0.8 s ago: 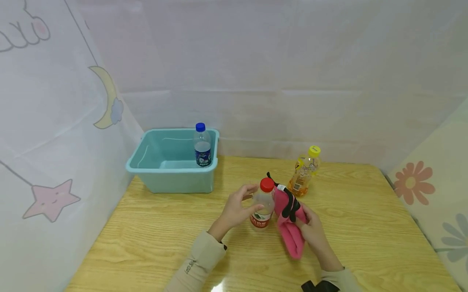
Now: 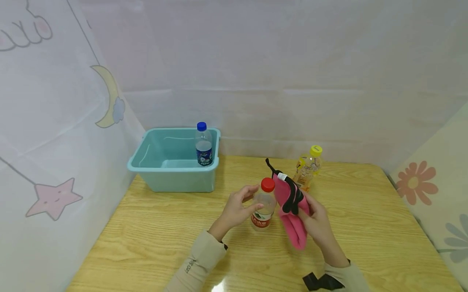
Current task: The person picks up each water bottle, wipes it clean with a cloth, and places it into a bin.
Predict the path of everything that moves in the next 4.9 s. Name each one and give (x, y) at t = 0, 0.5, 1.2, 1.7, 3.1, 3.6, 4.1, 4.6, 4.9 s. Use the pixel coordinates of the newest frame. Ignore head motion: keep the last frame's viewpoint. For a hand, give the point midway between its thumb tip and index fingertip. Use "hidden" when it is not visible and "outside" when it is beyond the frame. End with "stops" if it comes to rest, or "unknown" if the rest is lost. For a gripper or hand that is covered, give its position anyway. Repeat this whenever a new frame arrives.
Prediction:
pink cloth with black trim: (291, 209) (286, 211) (282, 215) (279, 221) (287, 221) (291, 213) (286, 208) (284, 210) (282, 211)
right hand: (301, 200) (294, 201) (289, 205) (287, 211) (296, 214) (302, 208) (296, 202) (291, 202) (290, 201)

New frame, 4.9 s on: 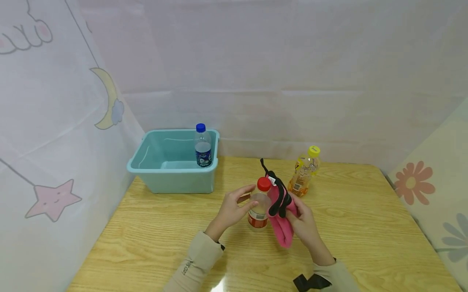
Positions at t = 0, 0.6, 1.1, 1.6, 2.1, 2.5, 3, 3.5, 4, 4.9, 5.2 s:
pink cloth with black trim: (281, 211) (279, 215) (277, 222) (278, 228) (285, 226) (291, 225) (295, 224) (295, 221) (293, 216) (290, 217) (289, 219)
right hand: (288, 201) (284, 206) (282, 210) (281, 211) (291, 214) (295, 214) (300, 213) (302, 208) (297, 201) (291, 203) (290, 204)

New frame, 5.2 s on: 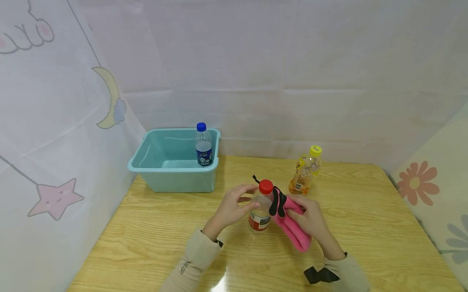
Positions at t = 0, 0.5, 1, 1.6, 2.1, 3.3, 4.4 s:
right hand: (291, 204) (288, 209) (288, 213) (296, 213) (302, 212) (302, 205) (289, 204)

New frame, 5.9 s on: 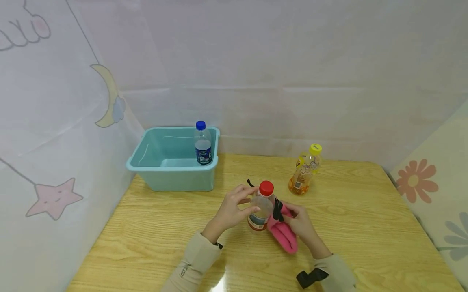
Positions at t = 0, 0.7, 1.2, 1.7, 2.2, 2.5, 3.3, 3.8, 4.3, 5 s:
clear water bottle with red cap: (261, 208) (261, 208) (261, 208) (262, 209) (256, 206) (249, 205) (223, 204) (208, 205) (200, 202) (189, 189)
pink cloth with black trim: (282, 225) (283, 228) (299, 225) (315, 231) stops
left hand: (265, 200) (265, 199) (265, 200) (265, 200) (259, 199) (252, 197) (222, 197) (205, 200) (196, 197) (183, 183)
right hand: (283, 210) (286, 212) (305, 213) (319, 221) (311, 229) (308, 231) (280, 198) (250, 180) (232, 168) (219, 158)

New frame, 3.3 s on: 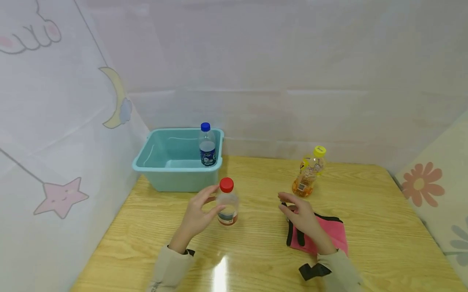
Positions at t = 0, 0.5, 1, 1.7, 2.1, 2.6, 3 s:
clear water bottle with red cap: (227, 204) (212, 205) (204, 203) (194, 189) (185, 170) (180, 147) (177, 135)
left hand: (226, 198) (209, 200) (200, 198) (188, 183) (178, 163) (170, 136) (167, 119)
right hand: (284, 200) (254, 182) (236, 170) (223, 159) stops

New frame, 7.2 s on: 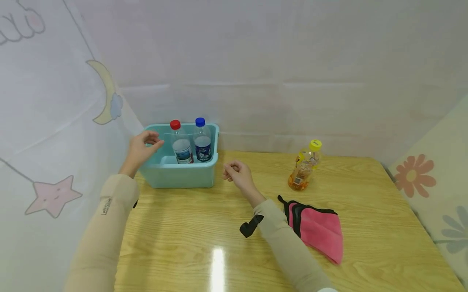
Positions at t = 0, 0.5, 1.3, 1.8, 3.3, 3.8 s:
left hand: (165, 138) (179, 153) (208, 167) (229, 170) (293, 163) (305, 155)
right hand: (229, 167) (237, 179) (260, 193) (282, 201) (308, 234) (309, 232)

